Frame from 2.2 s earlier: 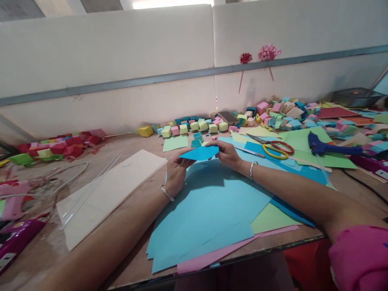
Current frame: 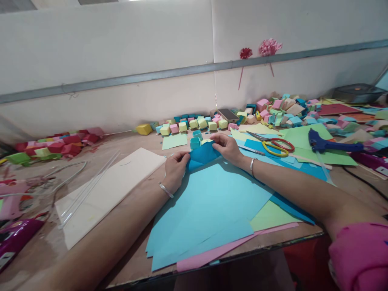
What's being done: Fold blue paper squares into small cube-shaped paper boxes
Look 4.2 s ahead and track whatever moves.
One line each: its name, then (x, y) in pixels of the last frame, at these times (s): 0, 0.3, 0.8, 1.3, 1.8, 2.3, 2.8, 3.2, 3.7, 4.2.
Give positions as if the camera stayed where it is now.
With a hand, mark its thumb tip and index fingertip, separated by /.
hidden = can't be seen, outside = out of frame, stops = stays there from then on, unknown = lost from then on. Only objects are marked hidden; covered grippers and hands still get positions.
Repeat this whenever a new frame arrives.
dark blue folded paper square: (203, 156) (204, 156) (205, 160) (205, 165) (205, 166) (205, 168) stops
left hand: (191, 155)/(192, 155) (193, 156)/(192, 154) (193, 159)/(195, 158) (193, 162)/(197, 162) (191, 166)/(196, 160) (189, 166)/(196, 165) (189, 168)/(199, 165) (189, 167)/(200, 162) (189, 169)/(201, 163) (191, 167)/(203, 166)
right hand: (214, 145)/(210, 140) (214, 144)/(212, 142) (215, 146)/(212, 147) (218, 151)/(212, 153) (218, 155)/(213, 156) (218, 157)/(214, 158) (218, 157)/(211, 159) stops

